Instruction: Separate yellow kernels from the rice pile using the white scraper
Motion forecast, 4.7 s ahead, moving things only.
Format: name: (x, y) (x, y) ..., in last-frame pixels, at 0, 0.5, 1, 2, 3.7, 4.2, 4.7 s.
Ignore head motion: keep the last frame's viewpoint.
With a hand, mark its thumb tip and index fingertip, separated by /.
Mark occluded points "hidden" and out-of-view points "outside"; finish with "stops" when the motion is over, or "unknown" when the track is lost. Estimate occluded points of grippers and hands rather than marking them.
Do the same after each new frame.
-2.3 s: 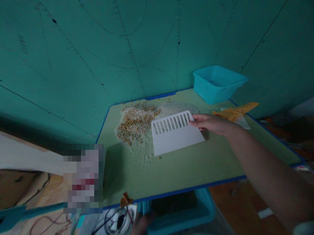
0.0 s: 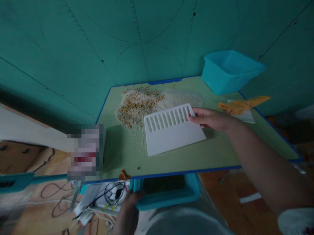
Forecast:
white slotted scraper: (174, 130) (145, 132) (127, 121) (143, 164) (161, 105) (160, 109) (161, 110)
teal basin with dark beans: (165, 190) hidden hidden (140, 197) hidden hidden (155, 194)
right hand: (188, 119)/(185, 119) (162, 132)/(160, 129) (140, 118)/(140, 118) (161, 160)/(158, 158) (175, 102)/(174, 104) (173, 107)/(171, 109) (173, 107)/(172, 109)

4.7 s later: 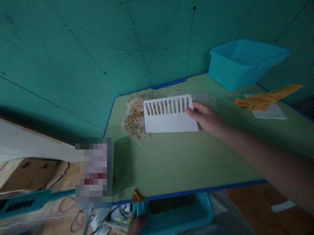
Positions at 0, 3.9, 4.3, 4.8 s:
white slotted scraper: (170, 115) (168, 128) stops
right hand: (185, 110)/(183, 112) (180, 120)/(179, 121) stops

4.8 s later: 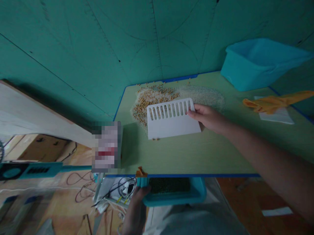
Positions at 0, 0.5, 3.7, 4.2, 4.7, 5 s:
white slotted scraper: (173, 119) (173, 121) (192, 108) (175, 114) (184, 100) (186, 103)
teal basin with dark beans: (171, 191) (171, 191) hidden hidden hidden (179, 185)
right hand: (186, 113)/(184, 114) (185, 116)/(185, 118) (197, 115)/(195, 117) (187, 123)/(180, 117) (194, 107)/(189, 104) (200, 105)/(197, 101)

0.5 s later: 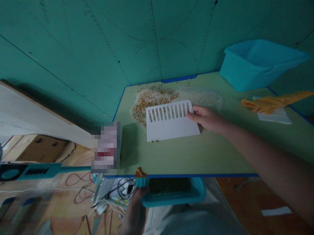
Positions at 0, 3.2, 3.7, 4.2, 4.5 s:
white slotted scraper: (172, 121) (191, 108) (174, 114) (183, 101) (185, 103)
teal basin with dark beans: (171, 191) hidden hidden hidden (178, 185)
right hand: (184, 116)/(184, 118) (196, 115)/(194, 117) (186, 123)/(179, 118) (192, 107)/(188, 104) (199, 106)/(196, 101)

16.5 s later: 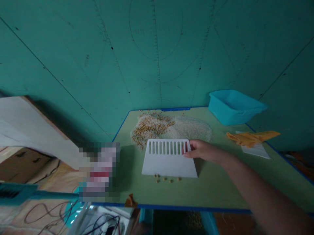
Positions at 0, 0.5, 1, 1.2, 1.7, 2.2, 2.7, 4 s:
white slotted scraper: (169, 158) (169, 168) (169, 175) (170, 179) (171, 180) (172, 187) (176, 143) (163, 141)
teal basin with dark beans: hidden (176, 225) (176, 226) (177, 231) (176, 229) (174, 234) (171, 229) (152, 220)
small bunch of yellow kernels: (166, 178) (168, 190) (170, 199) (171, 203) (171, 205) hidden hidden hidden
right hand: (184, 157)/(181, 153) (186, 169)/(184, 166) (187, 173)/(187, 173) (188, 177)/(188, 175) (190, 180)/(191, 179) (191, 185)/(193, 181) (187, 140)/(184, 136) (177, 140)/(174, 135)

